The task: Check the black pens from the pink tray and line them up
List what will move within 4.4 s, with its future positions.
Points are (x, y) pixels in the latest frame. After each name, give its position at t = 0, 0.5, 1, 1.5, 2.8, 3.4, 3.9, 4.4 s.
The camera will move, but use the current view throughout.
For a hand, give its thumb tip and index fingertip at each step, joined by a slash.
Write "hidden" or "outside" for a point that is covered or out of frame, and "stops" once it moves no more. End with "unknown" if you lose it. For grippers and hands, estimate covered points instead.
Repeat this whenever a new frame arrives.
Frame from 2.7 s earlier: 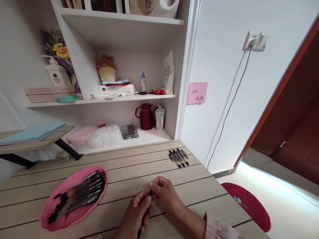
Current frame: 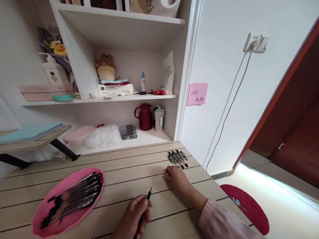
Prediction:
black pen: (146, 204) (146, 204) (147, 203) (143, 202) (163, 160) (169, 160) stops
left hand: (149, 199)/(151, 207) (149, 199)/(151, 208) (149, 199)/(151, 208) (145, 196)/(149, 202) (136, 191)/(140, 184) (139, 194)/(143, 188) stops
right hand: (168, 176)/(167, 175) (176, 166)/(177, 166) (175, 165)/(176, 164) (179, 164)/(178, 166) (170, 171)/(167, 171) (174, 168)/(173, 167) (179, 161)/(179, 165) (176, 167)/(176, 168)

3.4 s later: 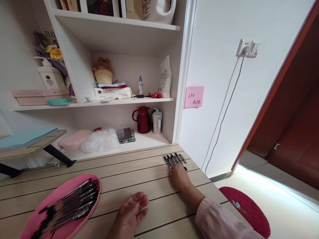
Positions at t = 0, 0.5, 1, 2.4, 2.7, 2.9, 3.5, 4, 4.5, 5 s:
black pen: hidden hidden hidden hidden (80, 192) (125, 193) (164, 214) (161, 218) stops
clear and black pen cap: hidden hidden hidden hidden hidden (133, 182) (168, 189) (174, 164) (165, 158) (166, 161)
right hand: (173, 172)/(172, 171) (177, 165)/(177, 169) (175, 171)/(175, 172) (156, 226)/(156, 227) (156, 224)/(156, 229) (155, 206)/(154, 215) (168, 184)/(162, 189) (174, 168)/(174, 167) (165, 164)/(166, 162) (172, 162)/(171, 163)

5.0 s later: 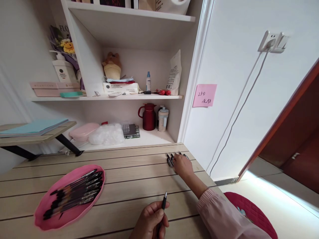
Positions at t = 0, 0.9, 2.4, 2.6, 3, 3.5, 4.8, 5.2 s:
black pen: (161, 212) (158, 211) (159, 215) (157, 216) (157, 214) (158, 213) (166, 162) (167, 162)
small silver pen tip cone: (166, 195) (160, 191) (166, 180) (174, 176) hidden hidden hidden hidden
left hand: (164, 209)/(169, 207) (161, 204)/(162, 207) (162, 205)/(164, 209) (161, 205)/(163, 208) (161, 205)/(163, 208) (161, 205)/(164, 208) (145, 193)/(149, 187) (146, 192)/(150, 188)
right hand: (176, 160)/(175, 162) (159, 188)/(162, 197) (168, 177)/(166, 177) (171, 176)/(173, 177) (177, 170)/(175, 172) (174, 169)/(173, 170) (173, 172)/(170, 171) (172, 172)/(170, 171)

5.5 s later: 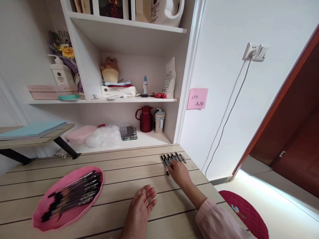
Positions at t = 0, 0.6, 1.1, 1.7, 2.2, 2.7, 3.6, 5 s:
black pen: hidden hidden hidden (83, 190) (134, 217) (163, 199) (161, 211) (163, 206)
clear and black pen cap: hidden hidden hidden hidden (140, 189) (168, 185) (193, 172) (197, 174)
left hand: (144, 192)/(148, 187) (145, 192)/(148, 187) (137, 186)/(136, 180) (81, 192)/(81, 200) (140, 204)/(139, 206) (168, 205)/(168, 199) stops
right hand: (172, 168)/(171, 170) (169, 173)/(170, 173) (160, 209)/(161, 207) (155, 227)/(153, 227) (156, 200)/(154, 209) (164, 186)/(166, 195) (199, 178)/(196, 177) (199, 177)/(200, 178)

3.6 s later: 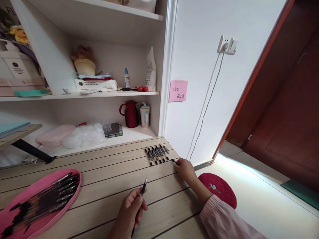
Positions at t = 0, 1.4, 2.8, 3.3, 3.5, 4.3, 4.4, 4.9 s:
black pen: (140, 202) (142, 197) (145, 204) (143, 206) (143, 207) stops
small silver pen tip cone: (146, 181) (148, 180) (150, 182) (148, 183) (147, 184) (152, 177) (156, 171) hidden
left hand: (144, 196)/(145, 191) (146, 195)/(147, 191) (149, 194)/(150, 198) (148, 194)/(150, 199) (147, 194)/(150, 199) (147, 196)/(150, 202) (147, 196)/(150, 202) (147, 196)/(150, 200)
right hand: (178, 166)/(177, 166) (179, 165)/(180, 166) (149, 180)/(149, 186) (150, 179)/(148, 185) (148, 181)/(148, 188) (154, 177)/(151, 178) (157, 172)/(154, 173) (186, 178)/(187, 179)

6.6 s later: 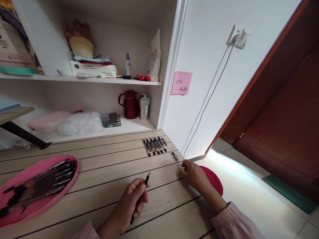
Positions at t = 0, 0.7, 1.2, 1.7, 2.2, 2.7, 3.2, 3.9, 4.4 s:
black pen: (141, 195) (141, 195) (141, 195) (143, 191) (171, 162) (177, 164) (177, 164) (179, 165) (180, 167)
left hand: (146, 184)/(149, 188) (146, 184)/(148, 188) (146, 184)/(148, 188) (142, 183)/(140, 179) (141, 181)/(144, 176) (144, 184)/(146, 179) (144, 185)/(147, 180) (146, 186)/(147, 181) unknown
right hand: (184, 170)/(182, 168) (182, 166)/(182, 168) (180, 164)/(181, 166) (155, 205)/(157, 205) (180, 176)/(179, 180) (183, 173)/(184, 176) (184, 174)/(185, 176) (181, 176)/(182, 178) (130, 213)/(130, 209)

